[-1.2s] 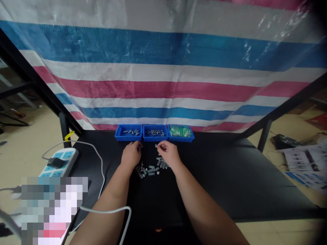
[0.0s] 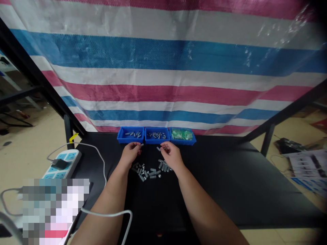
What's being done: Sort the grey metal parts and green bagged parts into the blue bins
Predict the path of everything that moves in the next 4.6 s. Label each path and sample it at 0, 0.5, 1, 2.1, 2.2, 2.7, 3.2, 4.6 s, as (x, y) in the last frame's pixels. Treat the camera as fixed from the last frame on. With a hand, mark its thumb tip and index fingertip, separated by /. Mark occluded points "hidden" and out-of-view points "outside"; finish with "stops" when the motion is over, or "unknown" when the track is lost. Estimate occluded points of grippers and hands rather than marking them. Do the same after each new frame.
grey metal sleeve: (142, 145) (140, 147) (137, 137) hidden hidden hidden hidden hidden
grey metal sleeve: (158, 149) (158, 149) (158, 149) (147, 150) (146, 150) (140, 146) (142, 147) (134, 130)
small silver nut: hidden hidden hidden hidden (172, 153) (171, 150) (164, 145) hidden
left hand: (143, 145)/(141, 144) (140, 145)/(139, 151) (140, 139)/(135, 132) (147, 151)/(151, 150) (147, 150)/(150, 148) (144, 147)/(142, 145) (146, 149)/(143, 148) (135, 137)/(133, 130)
right hand: (162, 148)/(160, 145) (166, 149)/(165, 149) (167, 149)/(165, 148) (174, 154)/(171, 153) (174, 153)/(171, 152) (169, 150)/(170, 149) (165, 146)/(165, 145) (173, 150)/(171, 149)

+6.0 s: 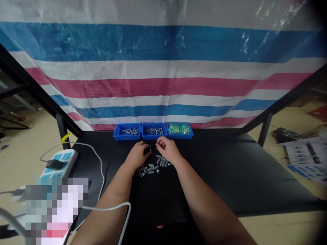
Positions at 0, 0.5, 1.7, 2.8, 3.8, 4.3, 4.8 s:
grey metal sleeve: (150, 150) (143, 144) (130, 130) hidden hidden hidden hidden
grey metal sleeve: hidden hidden hidden (138, 158) (138, 146) (123, 131) hidden
small silver nut: (156, 145) (164, 136) hidden hidden hidden hidden hidden
left hand: (150, 152)/(153, 147) (143, 148)/(146, 142) (132, 134)/(129, 129) (137, 161)/(140, 158) (139, 145)/(138, 146) (123, 132)/(121, 133) (128, 133)/(128, 128)
right hand: (157, 145)/(155, 143) (163, 137)/(163, 137) (168, 149)/(166, 147) (166, 143)/(164, 144) (159, 152)/(157, 150) (159, 152)/(156, 153) (159, 152)/(156, 152)

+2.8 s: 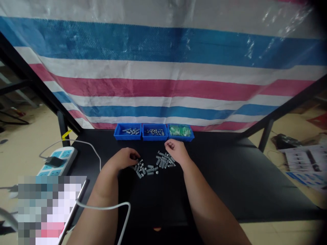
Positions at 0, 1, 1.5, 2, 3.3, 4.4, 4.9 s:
grey metal sleeve: (138, 159) (138, 147) (123, 131) hidden hidden hidden hidden
grey metal sleeve: hidden hidden hidden hidden (157, 157) (140, 143) (136, 131)
left hand: (136, 161)/(139, 158) (139, 145)/(138, 147) (124, 132)/(121, 132) (129, 133)/(128, 128) (156, 159)/(161, 156) (139, 140)/(138, 141) (136, 135)/(135, 129)
right hand: (166, 145)/(165, 145) (159, 153)/(157, 151) (159, 153)/(156, 154) (159, 153)/(156, 154) (170, 139)/(168, 136) (166, 155)/(164, 153) (165, 148)/(165, 146)

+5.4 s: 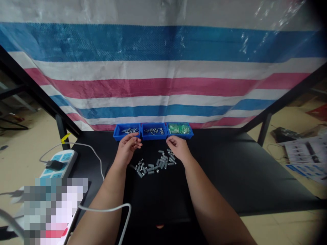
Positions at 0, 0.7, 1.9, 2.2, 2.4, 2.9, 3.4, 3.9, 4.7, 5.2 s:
grey metal sleeve: hidden hidden (151, 147) (136, 136) (133, 134) hidden hidden hidden hidden hidden
grey metal sleeve: hidden hidden hidden hidden hidden hidden hidden (152, 157) (134, 140) (126, 134)
left hand: (137, 138)/(138, 134) (134, 137)/(133, 134) (152, 150)/(152, 152) (137, 136)/(139, 144) (135, 134)/(136, 132) (147, 148)/(147, 146) (160, 163)/(162, 159) (154, 159)/(155, 157) (135, 139)/(131, 138) (125, 134)/(122, 132)
right hand: (168, 141)/(166, 142) (163, 139)/(162, 133) (156, 145)/(157, 146) (157, 142)/(161, 146) (157, 144)/(160, 146) (161, 142)/(162, 143) (164, 142)/(165, 143) (158, 140)/(161, 131) (167, 144)/(167, 145) (171, 153)/(166, 150)

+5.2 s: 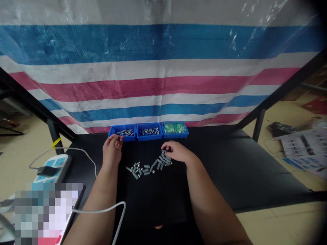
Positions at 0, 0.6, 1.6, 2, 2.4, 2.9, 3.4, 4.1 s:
grey metal sleeve: hidden hidden (142, 148) (132, 150) (136, 151) (122, 136) hidden hidden
left hand: (119, 135)/(116, 134) (139, 145)/(139, 141) (141, 149)/(143, 148) (127, 141)/(129, 145) (138, 152)/(139, 148) (123, 134)/(122, 134) (129, 140)/(131, 136) (145, 166)/(149, 164)
right hand: (167, 153)/(162, 150) (159, 149)/(157, 150) (155, 142)/(154, 139) (155, 155)/(154, 152) (156, 154)/(155, 152) (156, 153)/(155, 151) (157, 150)/(156, 151) (158, 145)/(159, 145)

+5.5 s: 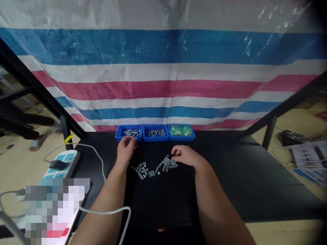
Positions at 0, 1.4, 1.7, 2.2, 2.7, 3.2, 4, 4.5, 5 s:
grey metal sleeve: hidden (161, 163) (156, 153) (142, 144) (130, 137) hidden hidden hidden hidden
small silver nut: (159, 173) (159, 173) (159, 173) (159, 173) (159, 173) (159, 173) (159, 172) (152, 148) hidden
left hand: (136, 138)/(135, 138) (161, 166)/(162, 160) (155, 155)/(156, 154) (144, 144)/(145, 145) (131, 135)/(130, 138) (130, 135)/(126, 129) (159, 175)/(163, 171) (153, 149)/(153, 149) (157, 145)/(151, 129)
right hand: (173, 158)/(172, 155) (171, 145)/(170, 144) (168, 150)/(167, 150) (161, 141)/(161, 138) (174, 159)/(171, 155) (173, 158)/(171, 155) (173, 155)/(169, 154) (169, 151)/(170, 153) (168, 152)/(169, 153)

